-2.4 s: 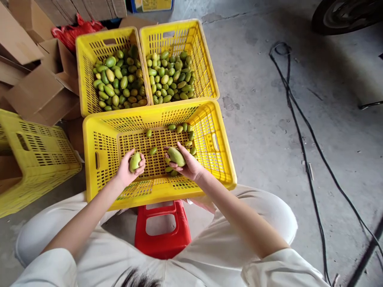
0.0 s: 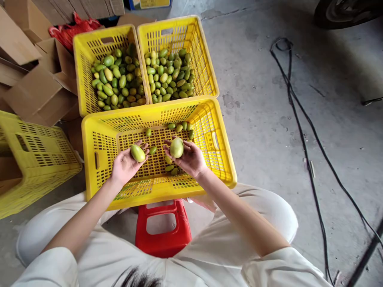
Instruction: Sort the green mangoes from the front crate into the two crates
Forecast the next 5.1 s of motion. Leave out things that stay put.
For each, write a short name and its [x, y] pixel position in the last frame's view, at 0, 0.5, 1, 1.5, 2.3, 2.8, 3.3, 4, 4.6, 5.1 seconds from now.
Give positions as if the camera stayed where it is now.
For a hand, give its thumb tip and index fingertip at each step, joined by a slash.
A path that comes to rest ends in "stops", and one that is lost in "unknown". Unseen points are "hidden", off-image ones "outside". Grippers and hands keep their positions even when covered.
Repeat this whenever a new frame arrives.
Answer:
large pale green mango: [177, 147] [179, 157] [175, 149] [174, 160] [170, 161] [175, 155] [171, 152] [175, 154] [182, 155] [182, 154]
yellow-green mango: [138, 153] [133, 163] [137, 155] [142, 166] [140, 165] [132, 167] [143, 160] [136, 159] [132, 164] [132, 162]
left hand: [131, 148]/[138, 145] [138, 150]/[137, 155] [135, 149]/[140, 145] [152, 161]/[150, 160] [150, 159]/[147, 160] [142, 155]/[139, 159] [141, 152]/[146, 151] [136, 149]/[140, 151] [138, 151]/[139, 158] [139, 152]/[137, 154]
right hand: [182, 140]/[175, 137] [175, 146]/[177, 144] [179, 144]/[176, 139] [166, 155]/[169, 152] [163, 166]/[166, 160] [171, 150]/[171, 148] [173, 150]/[170, 142] [179, 141]/[172, 144] [180, 141]/[177, 146] [180, 145]/[177, 141]

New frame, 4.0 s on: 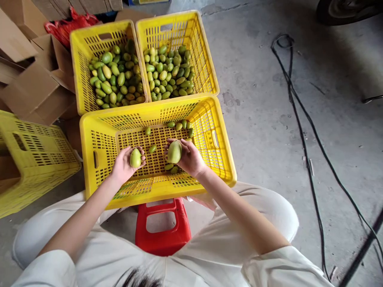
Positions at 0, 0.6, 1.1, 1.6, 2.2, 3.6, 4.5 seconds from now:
large pale green mango: [174, 152] [182, 153] [182, 152] [174, 150] [178, 150] [172, 153] [179, 151]
left hand: [135, 148]/[139, 149] [137, 149]/[138, 157] [138, 151]/[136, 153] [134, 147]/[137, 146] [140, 149]/[141, 150] [141, 153]/[140, 157] [130, 147]/[134, 149]
right hand: [179, 139]/[172, 143] [180, 139]/[176, 145] [180, 143]/[177, 139] [180, 143]/[171, 138] [176, 146]/[172, 138] [168, 157]/[172, 144] [175, 147]/[175, 142]

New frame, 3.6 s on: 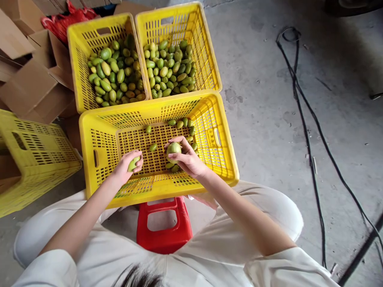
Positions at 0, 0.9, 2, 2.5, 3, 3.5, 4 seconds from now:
large pale green mango: [174, 151] [180, 150] [174, 146] [183, 152] [184, 155] [175, 148] [181, 155]
yellow-green mango: [133, 163] [129, 156] [132, 159] [137, 156] [133, 164] [136, 158] [135, 158]
left hand: [141, 152]/[140, 157] [130, 146]/[134, 148] [141, 154]/[138, 150] [134, 150]/[140, 147] [143, 155]/[141, 156] [141, 151]/[142, 148] [139, 148]/[141, 151]
right hand: [170, 156]/[173, 143] [176, 145]/[176, 141] [178, 145]/[177, 138] [181, 137]/[177, 141] [180, 138]/[179, 143] [181, 144]/[174, 137] [179, 140]/[175, 145]

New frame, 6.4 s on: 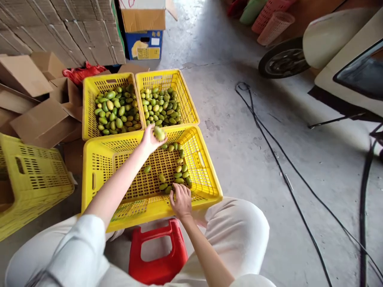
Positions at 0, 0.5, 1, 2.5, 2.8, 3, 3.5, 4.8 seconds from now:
small bright green mango: [147, 169] [148, 164] hidden hidden hidden [142, 182] [130, 175] [134, 172]
left hand: [155, 124]/[158, 126] [153, 163]/[153, 160] [157, 181]/[155, 179] unknown
right hand: [171, 190]/[171, 183] [172, 191]/[171, 188] [179, 170]/[175, 166] [165, 193]/[165, 188] [161, 190]/[159, 185] [159, 181]/[156, 172] [161, 163]/[165, 169] [162, 170]/[162, 163]

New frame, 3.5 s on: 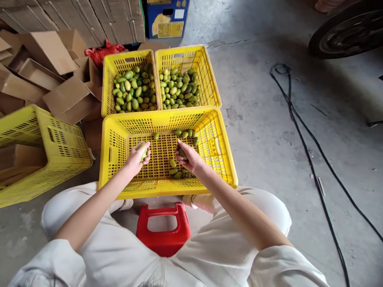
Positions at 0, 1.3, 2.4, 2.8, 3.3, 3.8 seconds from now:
small bright green mango: [143, 152] [149, 148] [145, 150] [151, 149] [148, 152] [145, 148]
small yellowish mango: [183, 152] [182, 144] [188, 145] [186, 144] [188, 148] [189, 145]
left hand: [151, 141]/[147, 148] [158, 148]/[157, 143] [152, 140]/[149, 143] [150, 139]/[154, 143] [154, 143]/[154, 147] [153, 142]/[149, 144]
right hand: [176, 139]/[179, 147] [178, 144]/[178, 139] [184, 137]/[186, 137] [188, 132]/[182, 135] [180, 137]/[184, 142] [182, 136]/[186, 136]

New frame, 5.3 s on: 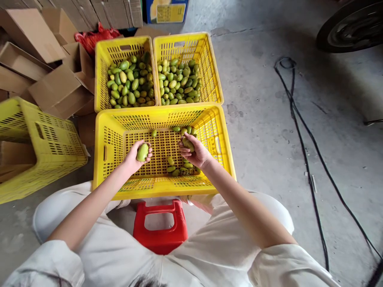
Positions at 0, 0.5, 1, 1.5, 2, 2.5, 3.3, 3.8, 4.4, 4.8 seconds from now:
small bright green mango: [142, 152] [139, 149] [148, 144] [139, 147] [137, 148] [145, 144] [140, 148] [145, 143] [147, 141] [140, 151]
small yellowish mango: [188, 144] [186, 140] [182, 136] [194, 143] [195, 140] [190, 132] [183, 143] [187, 137] [184, 138] [191, 147]
left hand: [147, 141]/[149, 145] [147, 140]/[148, 138] [146, 139]/[149, 136] [143, 135]/[144, 140] [145, 140]/[140, 139] [146, 140]/[146, 137] [151, 146]/[146, 142] [149, 142]/[148, 136] [147, 139]/[147, 134] [148, 139]/[146, 142]
right hand: [183, 133]/[183, 137] [186, 136]/[189, 125] [187, 134]/[184, 128] [190, 130]/[191, 134] [189, 133]/[192, 131] [193, 130]/[192, 124] [181, 143]/[179, 135] [191, 131]/[185, 126] [188, 137]/[186, 128] [184, 134]/[185, 139]

